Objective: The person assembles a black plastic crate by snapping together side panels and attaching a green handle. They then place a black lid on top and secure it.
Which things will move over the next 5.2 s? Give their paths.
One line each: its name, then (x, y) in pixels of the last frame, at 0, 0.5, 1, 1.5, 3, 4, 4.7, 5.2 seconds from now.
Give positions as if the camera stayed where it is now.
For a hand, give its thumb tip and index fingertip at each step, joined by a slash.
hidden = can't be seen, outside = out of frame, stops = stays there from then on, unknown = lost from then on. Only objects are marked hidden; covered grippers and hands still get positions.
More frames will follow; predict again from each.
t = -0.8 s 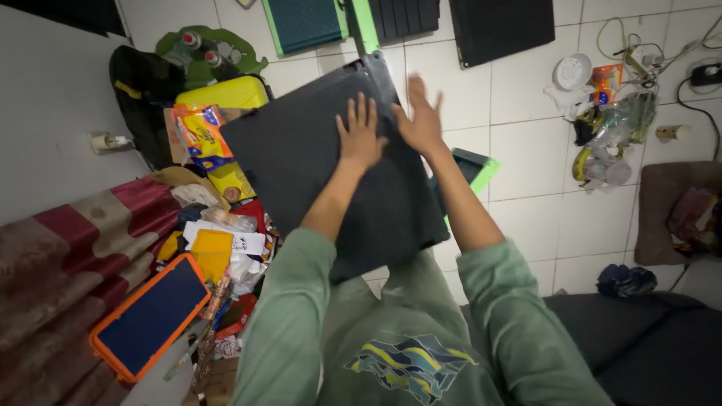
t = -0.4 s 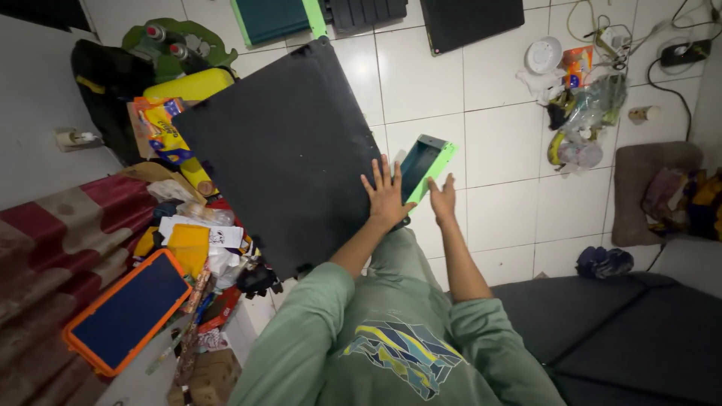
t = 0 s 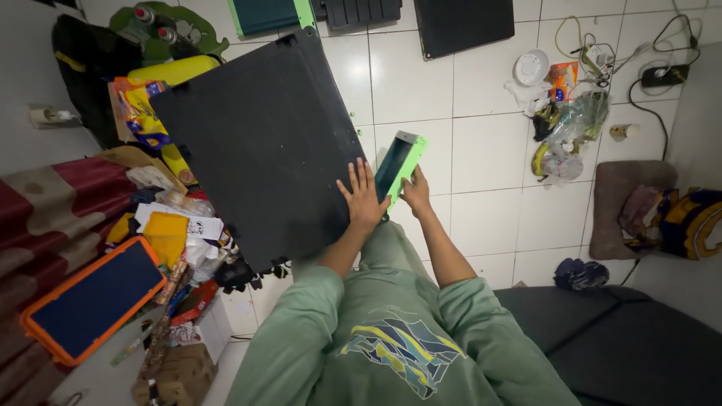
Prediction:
teal cabinet door with green trim and handle: (399, 166) (386, 160) hidden hidden hidden hidden (365, 231) (317, 232)
teal cabinet door with green trim and handle: (305, 14) (305, 14) (305, 14) outside (359, 79) (344, 72) (308, 93) (281, 95)
left hand: (390, 198)/(364, 163) (400, 198)/(376, 164) (377, 159)/(354, 132) (374, 139)/(353, 112) (388, 123)/(357, 104) (363, 120)/(344, 95) (360, 174)/(359, 182) (345, 188)/(327, 203)
right hand: (403, 180)/(411, 161) (390, 172)/(386, 167) (388, 158)/(383, 152) (356, 45)/(333, 23) (376, 100)/(369, 106) (382, 118)/(374, 114) (344, 144)/(336, 141) (333, 157)/(314, 147)

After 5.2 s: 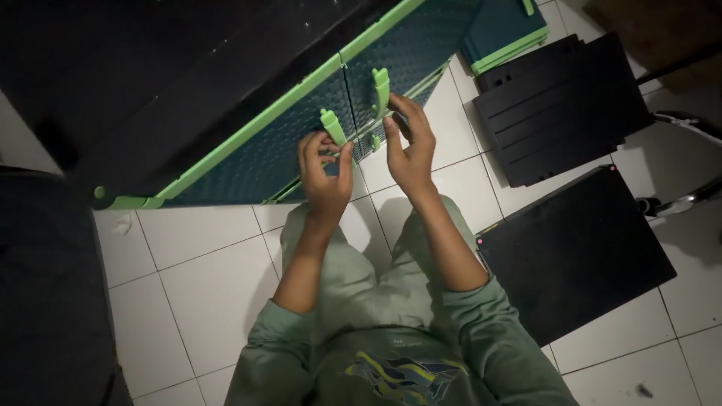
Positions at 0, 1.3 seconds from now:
left hand: (350, 149)/(328, 131) (500, 279)/(515, 259)
right hand: (383, 119)/(387, 93) (505, 282)/(517, 256)

